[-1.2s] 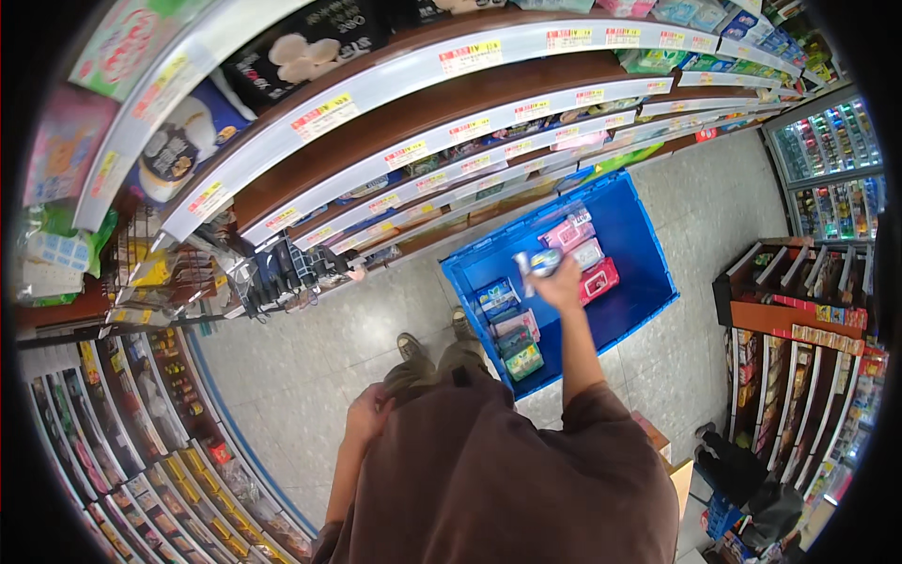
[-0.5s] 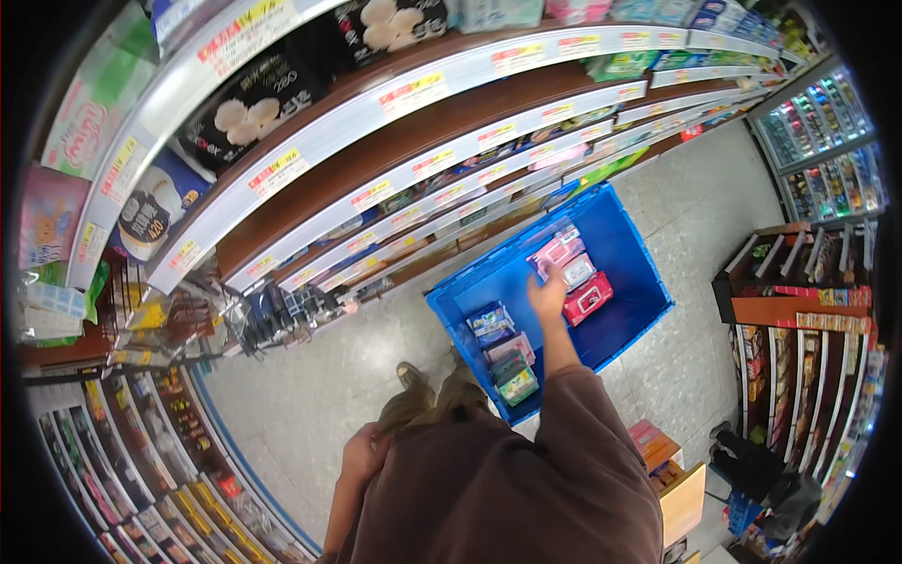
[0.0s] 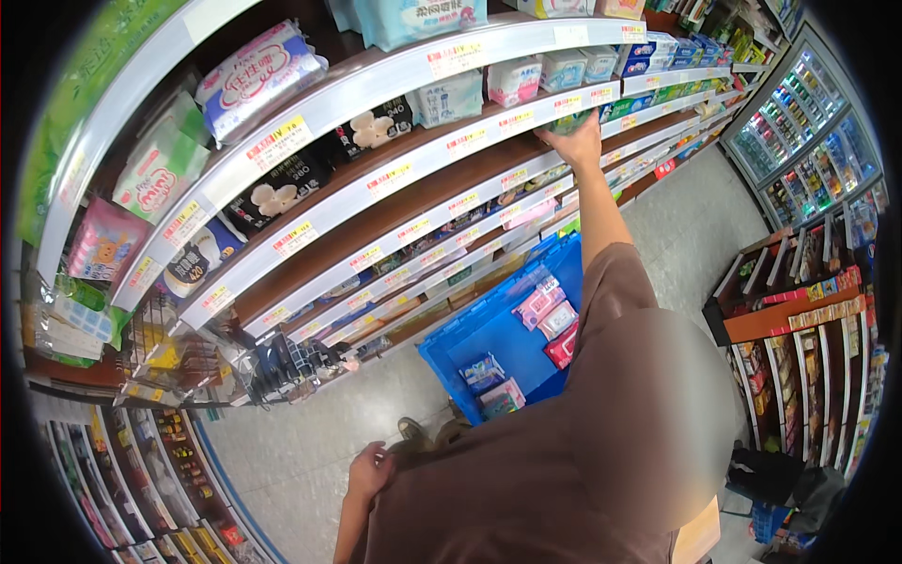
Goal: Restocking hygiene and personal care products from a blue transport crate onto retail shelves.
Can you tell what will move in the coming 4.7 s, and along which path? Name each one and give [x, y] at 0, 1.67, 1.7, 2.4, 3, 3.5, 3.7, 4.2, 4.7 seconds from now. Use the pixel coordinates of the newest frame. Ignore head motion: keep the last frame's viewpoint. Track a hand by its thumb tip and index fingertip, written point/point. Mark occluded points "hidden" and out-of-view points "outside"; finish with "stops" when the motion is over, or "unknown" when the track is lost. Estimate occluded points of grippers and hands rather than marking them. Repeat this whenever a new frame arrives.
green sanitary pad pack: [567, 124] [487, 377] [484, 374] hidden hidden hidden hidden hidden hidden
navy 420 sanitary pad pack: [199, 258] [199, 258] [199, 258] [199, 258] [207, 250] [205, 255] [203, 261] [130, 336] [130, 336]
left hand: [395, 457]/[384, 444] [400, 495]/[391, 489] [400, 494]/[391, 488] [328, 417]/[324, 405] [208, 274]/[199, 259] [206, 275]/[188, 261] [209, 281]/[196, 272] [130, 288]/[117, 280] [115, 254]/[118, 256]
right hand: [542, 130]/[596, 104] [487, 362]/[507, 360] [488, 359]/[508, 356] [372, 362]/[373, 346] [257, 257]/[275, 209] [262, 240]/[271, 210] [255, 249]/[269, 219] [207, 239]/[201, 219] [137, 267]/[139, 214]

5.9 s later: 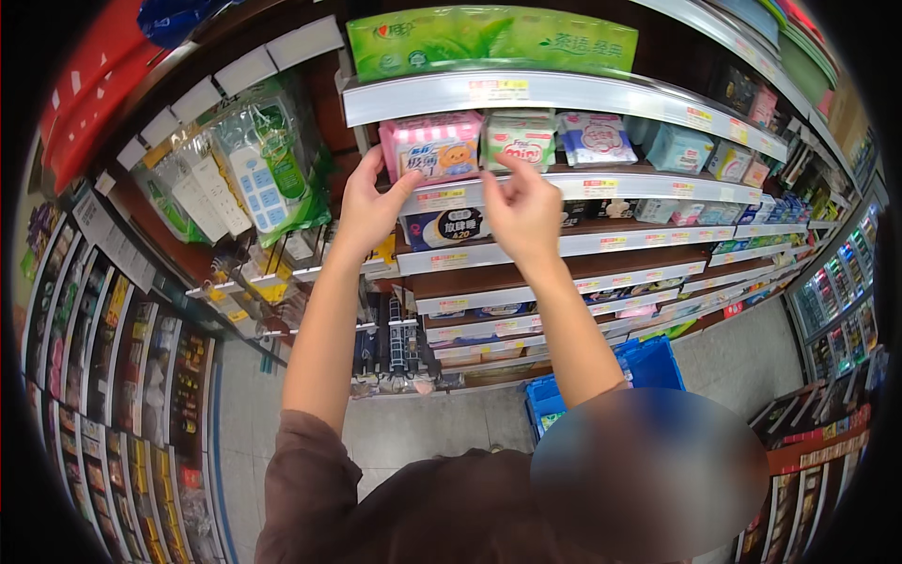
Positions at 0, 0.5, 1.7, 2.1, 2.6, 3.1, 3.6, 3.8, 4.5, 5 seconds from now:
navy 420 sanitary pad pack: [451, 226] [458, 224] [603, 418] [575, 438] [577, 430] stops
black 280 cotton pad pack: [553, 214] [553, 214] [553, 214] [553, 214] [553, 214] [553, 214] [545, 216] [557, 275] [586, 442] [587, 440]
left hand: [417, 175]/[403, 149] [426, 225]/[400, 213] [526, 439]/[520, 423] [458, 485]/[446, 472] [478, 466]/[471, 453] [509, 307]/[510, 273] [528, 223]/[505, 204] [525, 277]/[511, 262] [502, 461]/[497, 447] [502, 461]/[497, 449]
right hand: [488, 177]/[496, 167] [492, 247]/[509, 222] [589, 437]/[615, 424] [566, 456]/[592, 441] [593, 407]/[598, 402] [591, 230]/[608, 212] [574, 224]/[581, 208] [567, 288]/[587, 278] [583, 452]/[599, 440] [607, 406]/[617, 396]

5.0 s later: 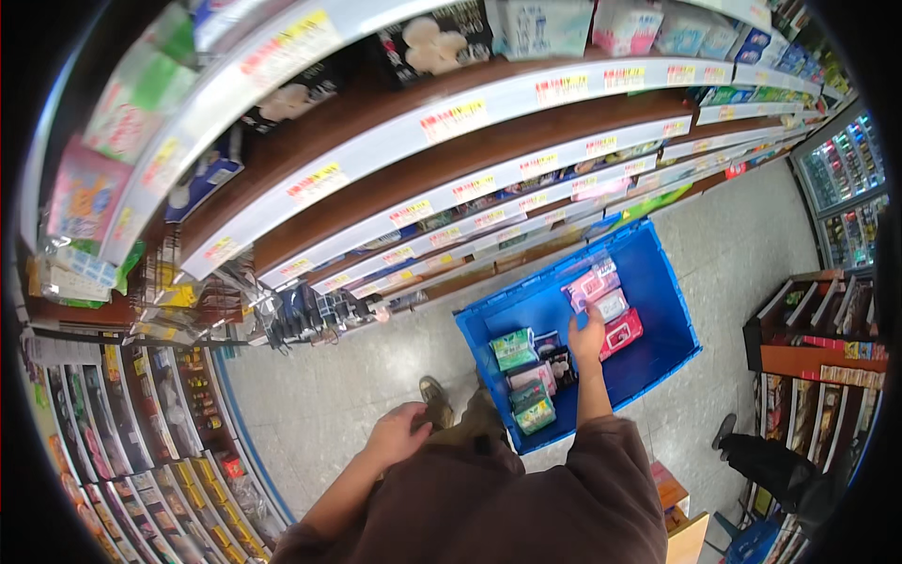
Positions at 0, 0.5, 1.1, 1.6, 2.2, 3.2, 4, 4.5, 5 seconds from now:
black 240 cotton pad pack: [437, 42] [435, 48] [483, 147] [585, 359] [564, 369] [558, 356] stops
pale blue-white pad pack: [543, 27] [543, 27] [543, 27] [543, 27] [543, 27] [543, 27] [543, 27] [521, 26] [593, 324]
left hand: [430, 424]/[424, 407] [417, 394]/[414, 374] [383, 399]/[380, 382] [409, 429]/[409, 414] [416, 459]/[412, 445] [494, 474]/[490, 463] [595, 434]/[585, 426] [542, 445]/[532, 438] [541, 442]/[534, 435]
right hand: [576, 316]/[588, 301] [395, 72]/[500, 17] [464, 187]/[549, 101] [590, 374]/[593, 340] [566, 369]/[578, 341] [574, 393]/[577, 382] [584, 81]/[587, 20] [552, 48]/[541, 18] [595, 326]/[600, 315]

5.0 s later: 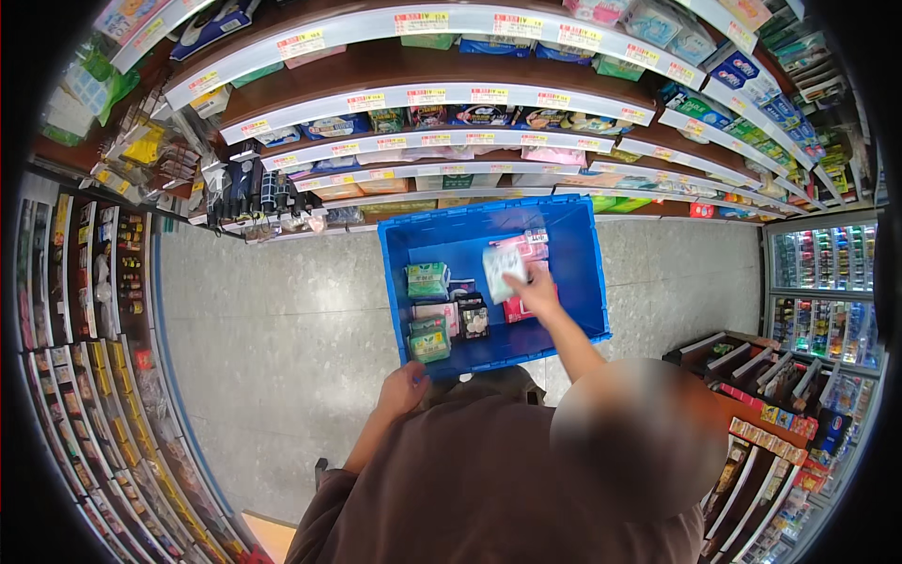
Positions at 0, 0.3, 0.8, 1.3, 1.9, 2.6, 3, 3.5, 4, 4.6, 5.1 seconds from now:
pale blue-white pad pack: [505, 271] [473, 322] stops
small pink and white pack: [598, 8] [598, 8] [598, 8] outside [580, 5] [531, 229] [497, 322] [492, 314] stops
small light blue pack: [653, 24] [653, 24] [653, 24] [653, 24] [653, 24] hidden hidden hidden [653, 21] [635, 12] [584, 198]
left hand: [427, 378]/[423, 369] [419, 390]/[414, 381] [418, 383]/[414, 374] [437, 361]/[432, 350] [431, 374]/[426, 366] [429, 386]/[424, 377] [431, 409]/[429, 402] [441, 401]/[438, 394] [459, 361]/[456, 351] [450, 378]/[445, 368] [441, 387]/[435, 378]
right hand: [507, 276]/[515, 270] [476, 329]/[487, 323] [498, 294]/[505, 279] [593, 18]/outside [564, 4]/outside [525, 240]/[543, 207] [494, 323]/[500, 313] [509, 293]/[510, 282] [646, 47]/[658, 14] [638, 32]/outside [576, 208]/[598, 177]

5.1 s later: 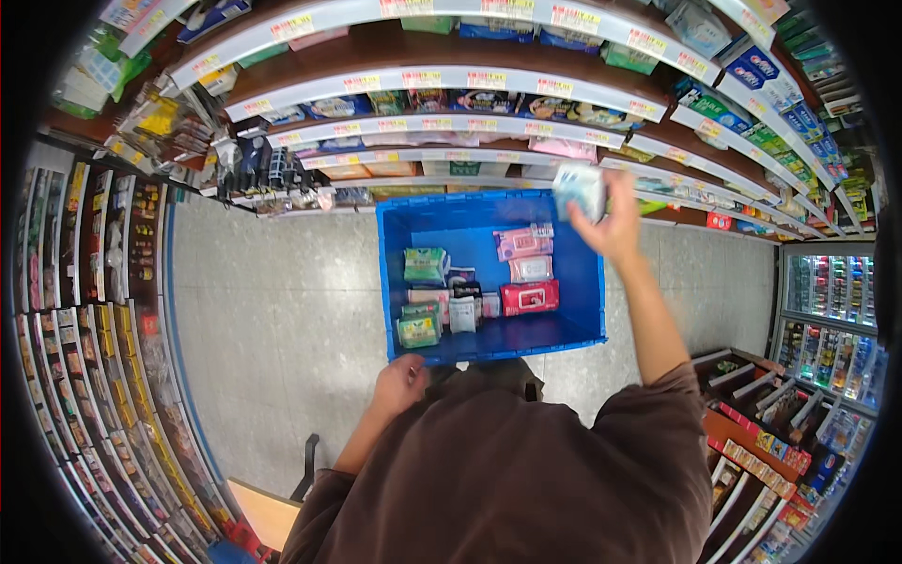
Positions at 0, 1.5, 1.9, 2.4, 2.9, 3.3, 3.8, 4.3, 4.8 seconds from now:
small light blue pack: [579, 190] [501, 309] [501, 309] [501, 309] [501, 309] [501, 309] [496, 314] [485, 321] [492, 314]
small light blue pack: [696, 28] [703, 34] [704, 22] [517, 275] [497, 298] [492, 304] stops
left hand: [425, 372]/[421, 362] [441, 356]/[438, 347] [434, 367]/[431, 358] [423, 378]/[422, 369] [411, 385]/[409, 378] [411, 390]/[409, 382] [405, 381]/[404, 373] stops
right hand: [577, 202]/[602, 172] [688, 40]/[731, 57] [682, 11]/[728, 27] [523, 293]/[524, 256] [497, 306]/[505, 296] [487, 312]/[502, 318] [502, 301]/[504, 316] [484, 313]/[498, 323] [485, 331]/[501, 323]

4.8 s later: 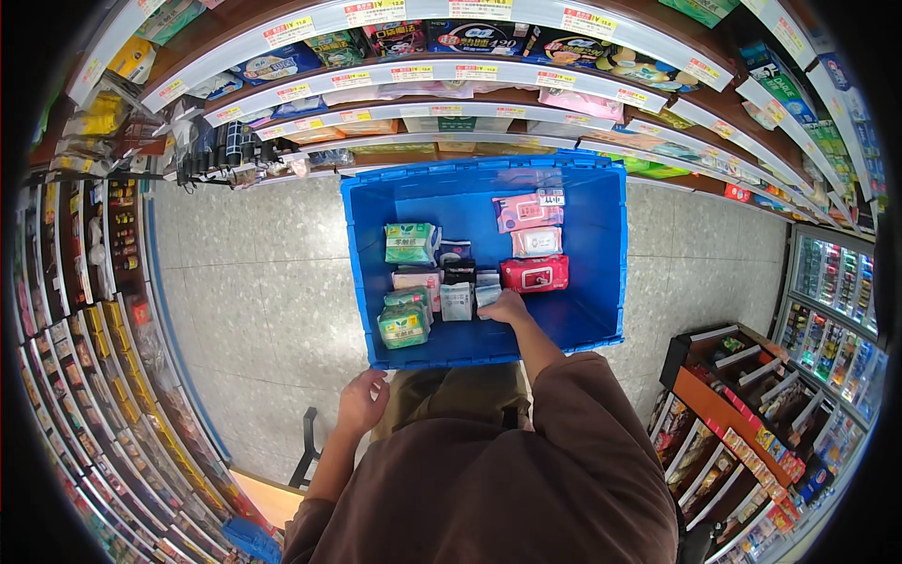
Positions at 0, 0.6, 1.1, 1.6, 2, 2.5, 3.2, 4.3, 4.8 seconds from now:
small light blue pack: [488, 298] [485, 252] stops
small white box with dark lettering: [551, 199] [551, 199] [551, 199] [551, 199] [551, 199] [551, 199] [551, 199] [663, 233] [810, 242]
left hand: [386, 386]/[385, 377] [385, 396]/[383, 387] [416, 362]/[416, 353] [525, 342]/[519, 326] [576, 336]/[569, 313] [568, 314]/[559, 311] [547, 229]/[538, 229] [667, 245]/[661, 225] [812, 246]/[821, 216]
right hand: [481, 313]/[499, 301] [483, 258]/[504, 253] [518, 295]/[525, 290] [572, 366]/[575, 359] [641, 374]/[641, 372] [646, 364]/[647, 359] [676, 346]/[678, 343] [706, 261]/[695, 256] [822, 265]/[828, 229]

